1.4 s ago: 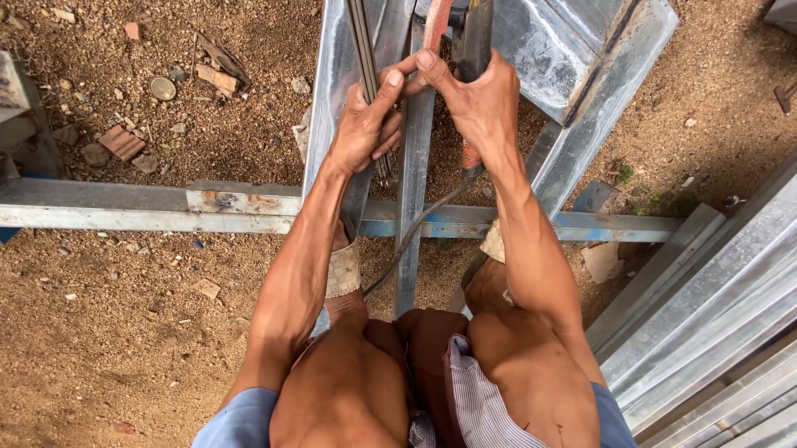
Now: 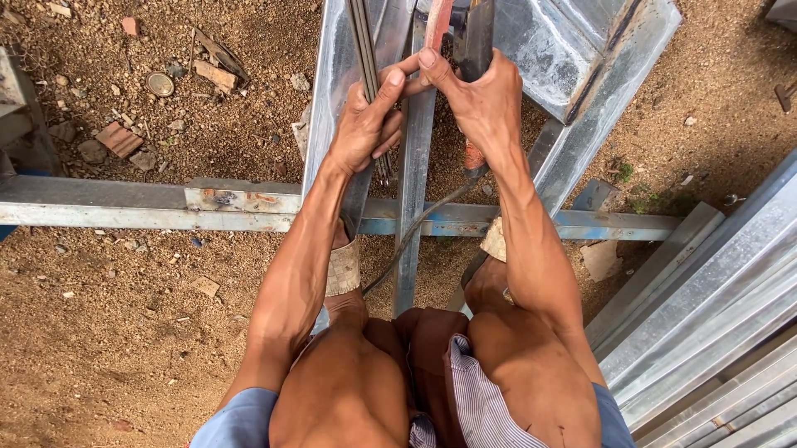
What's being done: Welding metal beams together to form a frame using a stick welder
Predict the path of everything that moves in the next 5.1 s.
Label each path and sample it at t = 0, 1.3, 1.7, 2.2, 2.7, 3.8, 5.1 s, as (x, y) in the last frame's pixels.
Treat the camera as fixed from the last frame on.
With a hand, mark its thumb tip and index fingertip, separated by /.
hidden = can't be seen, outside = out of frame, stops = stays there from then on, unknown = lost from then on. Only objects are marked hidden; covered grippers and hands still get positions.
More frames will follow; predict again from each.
right hand: (427, 59)/(457, 90) (426, 59)/(450, 77) (424, 56)/(449, 83) (424, 57)/(428, 74) (423, 56)/(451, 77) (422, 55)/(426, 85) (421, 60)/(438, 77)

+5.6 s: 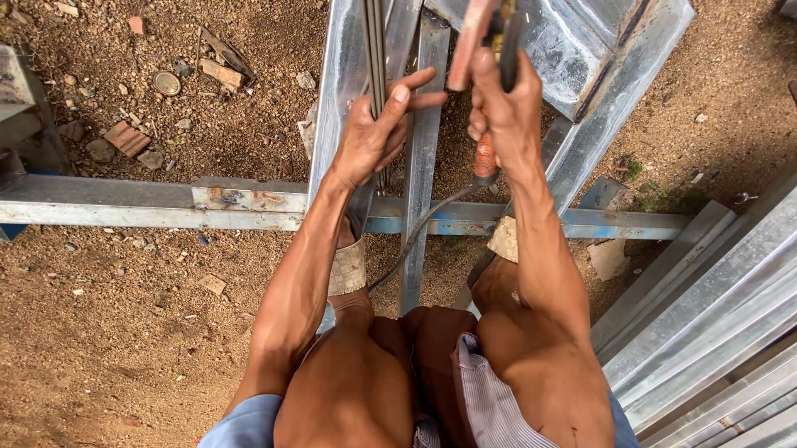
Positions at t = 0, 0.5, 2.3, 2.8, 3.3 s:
red electrode holder with cable: (496, 52) (695, 139) (672, 236) (677, 240) (703, 249)
bundle of welding rods: (377, 77) (426, 88) hidden hidden hidden
left hand: (406, 97)/(428, 76) (424, 136)/(438, 129) (756, 115)/(743, 129) (734, 117)/(724, 126) (590, 122)/(586, 124)
right hand: (484, 73)/(480, 60) (702, 177)/(642, 152) (657, 246)/(646, 250) (668, 244)/(648, 244) (708, 268)/(678, 251)

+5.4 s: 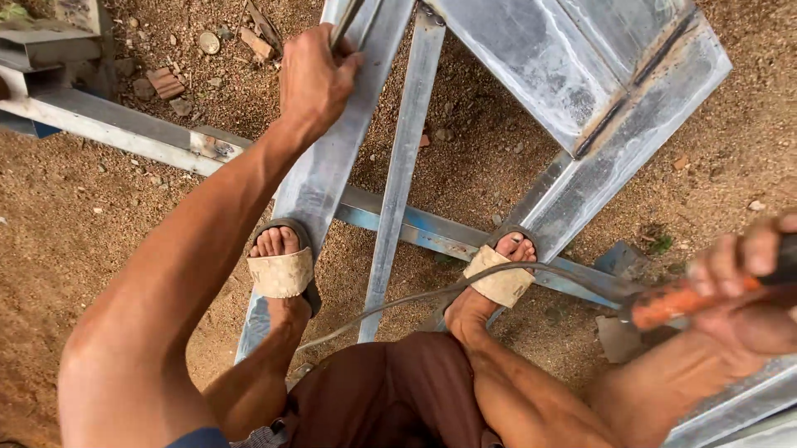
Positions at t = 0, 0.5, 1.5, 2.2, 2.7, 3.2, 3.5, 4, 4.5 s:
red electrode holder with cable: (766, 276) (600, 317) (539, 226) (512, 226) (506, 217) (510, 216) (516, 217) (507, 218) (500, 213)
bundle of welding rods: (341, 27) (260, 66) (356, 84) (351, 77) stops
single welding rod: hidden (294, 54) (376, 63) (382, 56) stops
single welding rod: hidden hidden (600, 103) (530, 101) (523, 100) (528, 102) (537, 105) (523, 101) (512, 95)
left hand: (344, 61)/(346, 64) (276, 82)/(308, 79) (373, 85)/(389, 86) (375, 81)/(390, 87) (374, 77)/(386, 83) (373, 77)/(387, 82) (375, 79)/(387, 78) stops
right hand: outside/(788, 232) (618, 380)/(568, 296) (472, 237)/(528, 230) (443, 246)/(500, 259) (440, 240)/(500, 253) (444, 239)/(516, 236) (446, 240)/(516, 246) (443, 242)/(505, 243) (437, 237)/(498, 240)

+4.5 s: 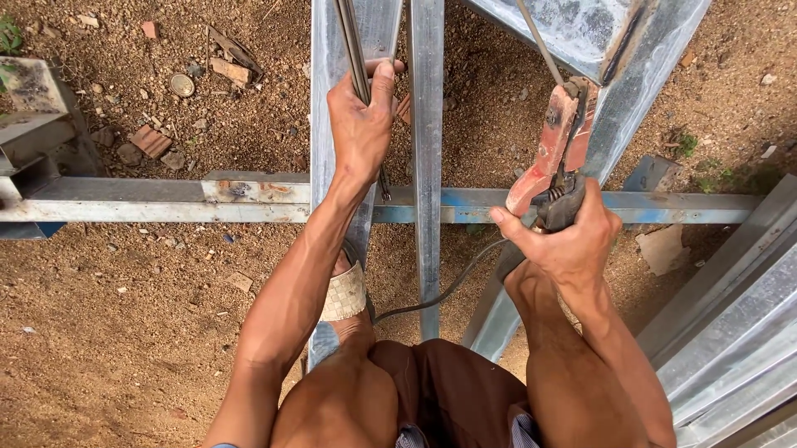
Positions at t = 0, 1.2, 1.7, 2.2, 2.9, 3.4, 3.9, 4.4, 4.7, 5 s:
red electrode holder with cable: (558, 164) (573, 163) (560, 159) (571, 157) (562, 155) (563, 156) (573, 155) (561, 154) stops
single welding rod: (538, 37) (562, 39) (544, 35) (559, 35) (546, 30) (547, 30) (561, 32) (544, 30) stops
right hand: (498, 210)/(563, 193) (503, 212)/(577, 199) (504, 210)/(566, 183) (505, 209)/(576, 187) (498, 209)/(569, 196) (501, 208)/(566, 189) (506, 206)/(567, 191) (500, 207)/(567, 179) (499, 207)/(572, 171) (498, 208)/(567, 191)

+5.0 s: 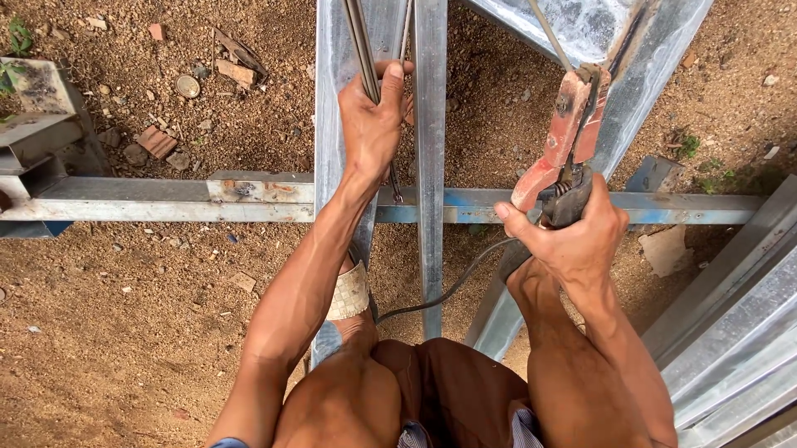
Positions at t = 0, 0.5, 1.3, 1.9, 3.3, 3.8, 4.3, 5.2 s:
right hand: (502, 207)/(570, 190) (504, 206)/(577, 171) (501, 207)/(570, 184) (504, 205)/(565, 185) (506, 205)/(571, 192) (502, 205)/(567, 182) (505, 206)/(570, 181) (502, 206)/(569, 191)

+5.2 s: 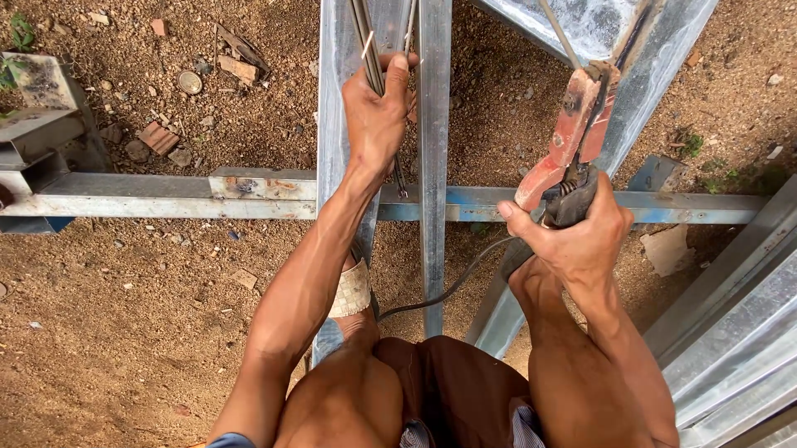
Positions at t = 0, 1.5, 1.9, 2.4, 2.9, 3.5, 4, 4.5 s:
single welding rod: (559, 30) (545, 30) (559, 30) (546, 30) (548, 29) (543, 31) (552, 30) (540, 30)
left hand: (401, 60)/(414, 64) (403, 60)/(414, 61) (402, 58)/(411, 60) (402, 59)/(410, 61) (399, 106)/(399, 60) (403, 57)/(412, 63) (401, 57)/(411, 61) (407, 77)/(410, 53)
right hand: (505, 204)/(573, 189) (502, 204)/(570, 178) (508, 205)/(574, 175) (503, 205)/(572, 175) (502, 205)/(579, 169) (501, 204)/(568, 178) (505, 203)/(568, 187) (501, 204)/(575, 167)

